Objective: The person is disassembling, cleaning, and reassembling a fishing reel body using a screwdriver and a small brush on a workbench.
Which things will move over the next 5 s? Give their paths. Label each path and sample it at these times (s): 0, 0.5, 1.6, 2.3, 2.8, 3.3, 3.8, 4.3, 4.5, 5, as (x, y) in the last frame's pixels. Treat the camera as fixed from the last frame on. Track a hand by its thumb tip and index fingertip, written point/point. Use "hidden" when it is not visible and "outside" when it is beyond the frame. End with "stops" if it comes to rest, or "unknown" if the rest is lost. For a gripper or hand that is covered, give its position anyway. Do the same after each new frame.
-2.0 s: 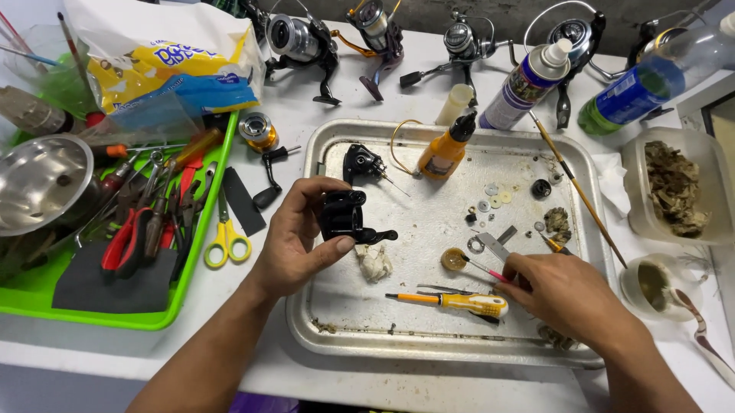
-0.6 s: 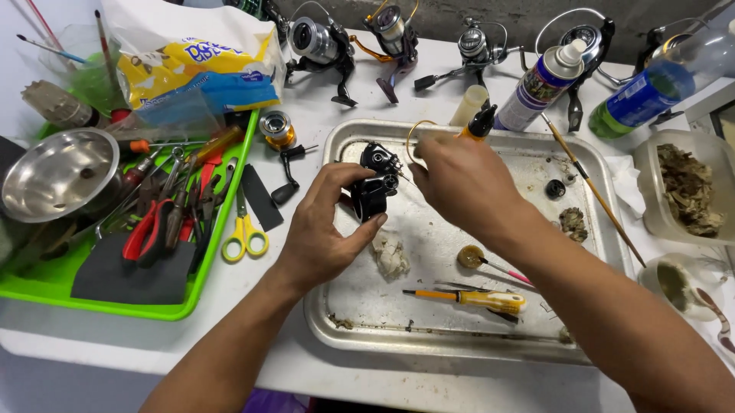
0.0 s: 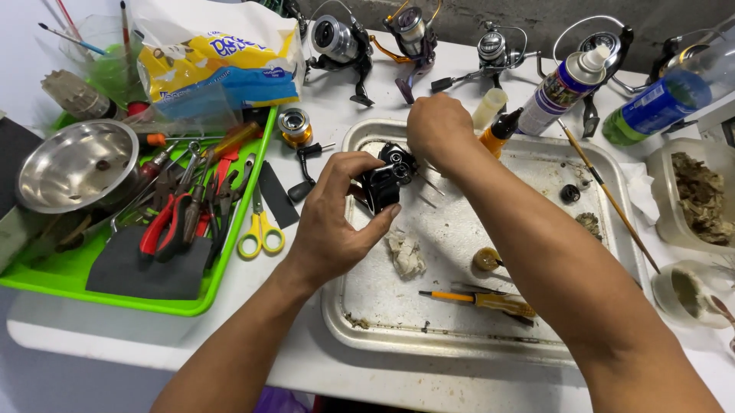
black reel rotor: (381, 187) (387, 190) (389, 182) (380, 172) (359, 163) (367, 170) (433, 228) (430, 242) stops
yellow screwdriver: (488, 301) (488, 301) (488, 301) (488, 301) (488, 301) (488, 301) (487, 298) (501, 318) (509, 324) (509, 324)
crumpled white tissue: (405, 254) (405, 254) (405, 254) (405, 254) (407, 249) (387, 292) (400, 297) stops
left hand: (396, 208)/(379, 162) (399, 209)/(386, 169) (400, 203)/(380, 167) (391, 192)/(363, 148) (372, 183)/(339, 139) (373, 183)/(347, 143) (442, 248)/(421, 200) (444, 248)/(418, 221) (443, 246)/(417, 221) (443, 244)/(419, 211)
right hand: (427, 123)/(430, 126) (474, 149)/(484, 183) (652, 177)/(653, 178) (499, 308)/(502, 285) (407, 257)/(414, 249) (397, 319)/(389, 275) (497, 313)/(500, 296) (512, 336)/(509, 312) (615, 283)/(621, 259) (642, 250)/(643, 235)

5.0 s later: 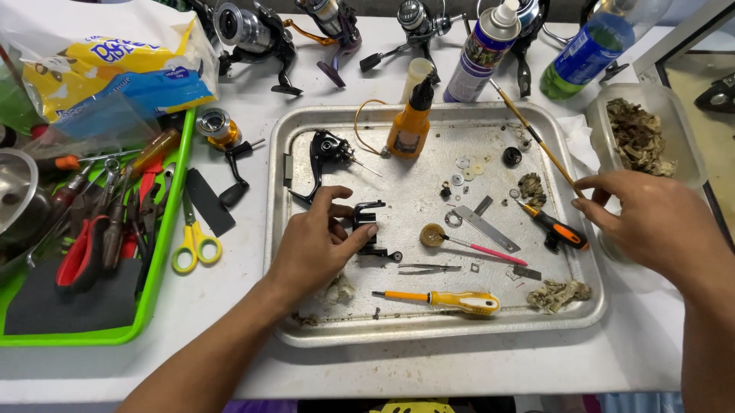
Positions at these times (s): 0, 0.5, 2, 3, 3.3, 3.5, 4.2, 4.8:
small black bail arm piece: (551, 242) (551, 242) (445, 278) (419, 304) (419, 309) (420, 312) (421, 309) (418, 306)
left hand: (375, 230)/(351, 198) (379, 230)/(354, 196) (434, 299)/(432, 284) (407, 302)/(410, 319) (408, 310)/(408, 321) (410, 319)/(409, 320) (410, 313)/(407, 313) (403, 304)/(393, 303)
right hand: (581, 205)/(582, 189) (555, 293)/(561, 277) (448, 285)/(442, 271) (423, 316)/(419, 293) (423, 319)/(418, 297) (425, 324)/(416, 302) (423, 319)/(420, 300) (415, 312)/(412, 298)

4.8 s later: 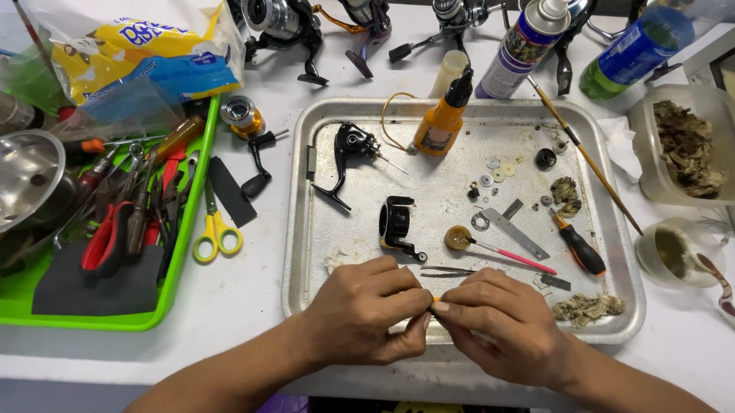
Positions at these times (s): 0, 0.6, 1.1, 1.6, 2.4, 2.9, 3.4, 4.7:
small pink-handled brush: (512, 256) (512, 256) (512, 256) (512, 256) (512, 256) (512, 256) (512, 256) (508, 215)
small black bail arm piece: (444, 313) (440, 310) (439, 305) (440, 309) (442, 311) (442, 312) (420, 263) (411, 245)
left hand: (428, 310)/(419, 309) (444, 332)/(437, 298) (439, 324)/(427, 298) (442, 330)/(432, 301) (440, 331)/(434, 305) (439, 330)/(436, 304) (413, 272)/(418, 260) (406, 255)/(396, 241)
right hand: (440, 319)/(439, 305) (460, 314)/(455, 310) (449, 317)/(445, 293) (452, 322)/(446, 298) (447, 326)/(448, 303) (448, 325)/(449, 299) (546, 221)/(534, 226) (495, 221)/(480, 219)

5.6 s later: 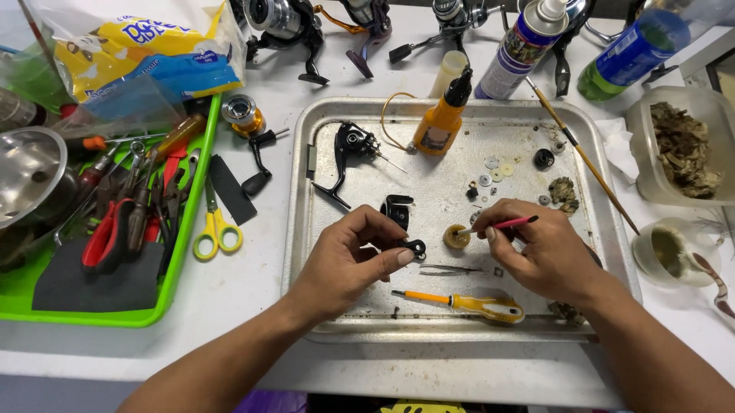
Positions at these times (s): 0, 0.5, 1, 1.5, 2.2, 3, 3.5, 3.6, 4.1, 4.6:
small pink-handled brush: (501, 225) (507, 225) (516, 280) (504, 290) (534, 282) (520, 268) (518, 272) (517, 275) (526, 302) (521, 306)
small black bail arm piece: (415, 247) (417, 248) (425, 258) (429, 262) (432, 267) (434, 275) (437, 286) (438, 289) (435, 280) (432, 275)
left hand: (409, 257)/(402, 239) (410, 260)/(403, 241) (421, 268)/(410, 254) (424, 272)/(413, 257) (426, 276)/(419, 261) (426, 279)/(429, 263) (432, 289)/(441, 271) (432, 292)/(443, 275) (424, 283)/(425, 266) (423, 282)/(416, 264)
right hand: (490, 226)/(476, 227) (495, 226)/(478, 228) (502, 281)/(487, 272) (485, 289)/(479, 272) (513, 285)/(509, 269) (508, 271)/(485, 269) (507, 282)/(488, 280) (506, 283)/(487, 280) (517, 306)/(502, 294) (510, 310)/(496, 293)

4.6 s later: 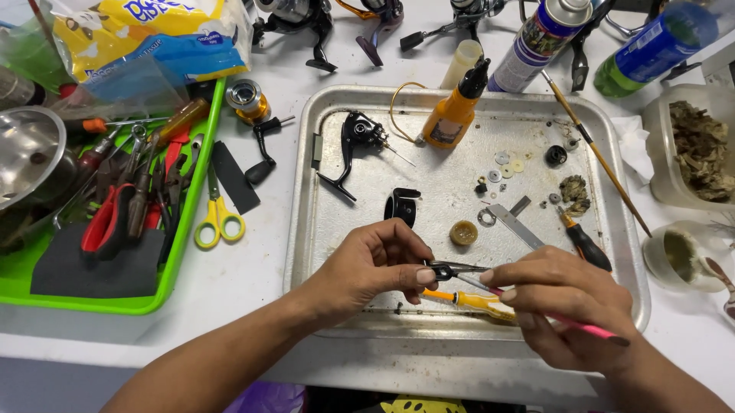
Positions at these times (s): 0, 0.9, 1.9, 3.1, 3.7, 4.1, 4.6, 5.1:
small pink-handled brush: (537, 310) (538, 303) (546, 302) (521, 321) (564, 269) (549, 290) (543, 297) (536, 285)
small black bail arm piece: (441, 272) (442, 277) (448, 280) (445, 281) (454, 297) stops
left hand: (431, 279)/(425, 261) (436, 286)/(432, 267) (438, 291)/(438, 272) (440, 292)/(441, 273) (434, 299)/(438, 299) (433, 305)/(438, 307) (439, 307)/(440, 306) (431, 304)/(441, 304)
right hand: (523, 311)/(508, 294) (524, 303)/(515, 289) (521, 299)/(521, 287) (484, 317)/(491, 300) (559, 271)/(549, 261) (537, 293)/(522, 287) (524, 301)/(513, 289) (517, 295)/(505, 284)

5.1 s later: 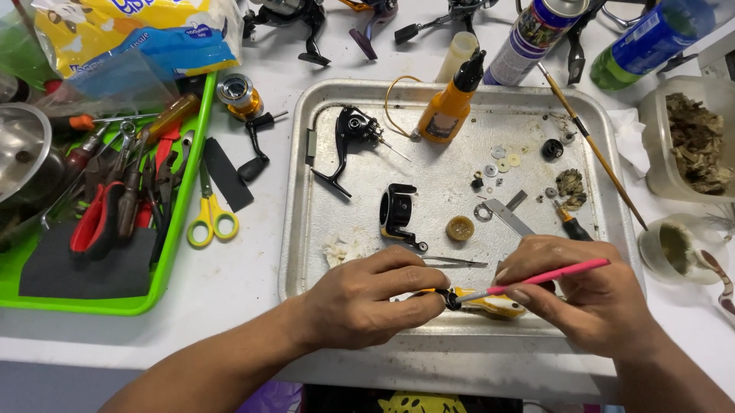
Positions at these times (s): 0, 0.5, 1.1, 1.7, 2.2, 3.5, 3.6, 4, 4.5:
small pink-handled brush: (532, 281) (556, 278) (540, 294) (546, 289) (535, 287) (490, 282) (480, 279) (539, 218) (515, 219)
small black bail arm piece: (450, 299) (451, 302) (451, 303) (453, 303) (455, 304) (450, 291) (446, 286) (420, 243) (421, 245)
left hand: (426, 302)/(436, 302) (425, 303)/(436, 303) (432, 306)/(433, 307) (441, 304)/(428, 309) (444, 307)/(434, 313) (438, 290)/(432, 289) (438, 286)/(430, 292) (409, 248)/(405, 255) (407, 246)/(409, 252)
right hand: (512, 291)/(500, 281) (543, 285)/(530, 276) (523, 301)/(502, 296) (528, 294)/(512, 288) (510, 295)/(508, 290) (453, 307)/(463, 287) (448, 301)/(458, 278) (526, 218)/(506, 216) (501, 219)/(487, 218)

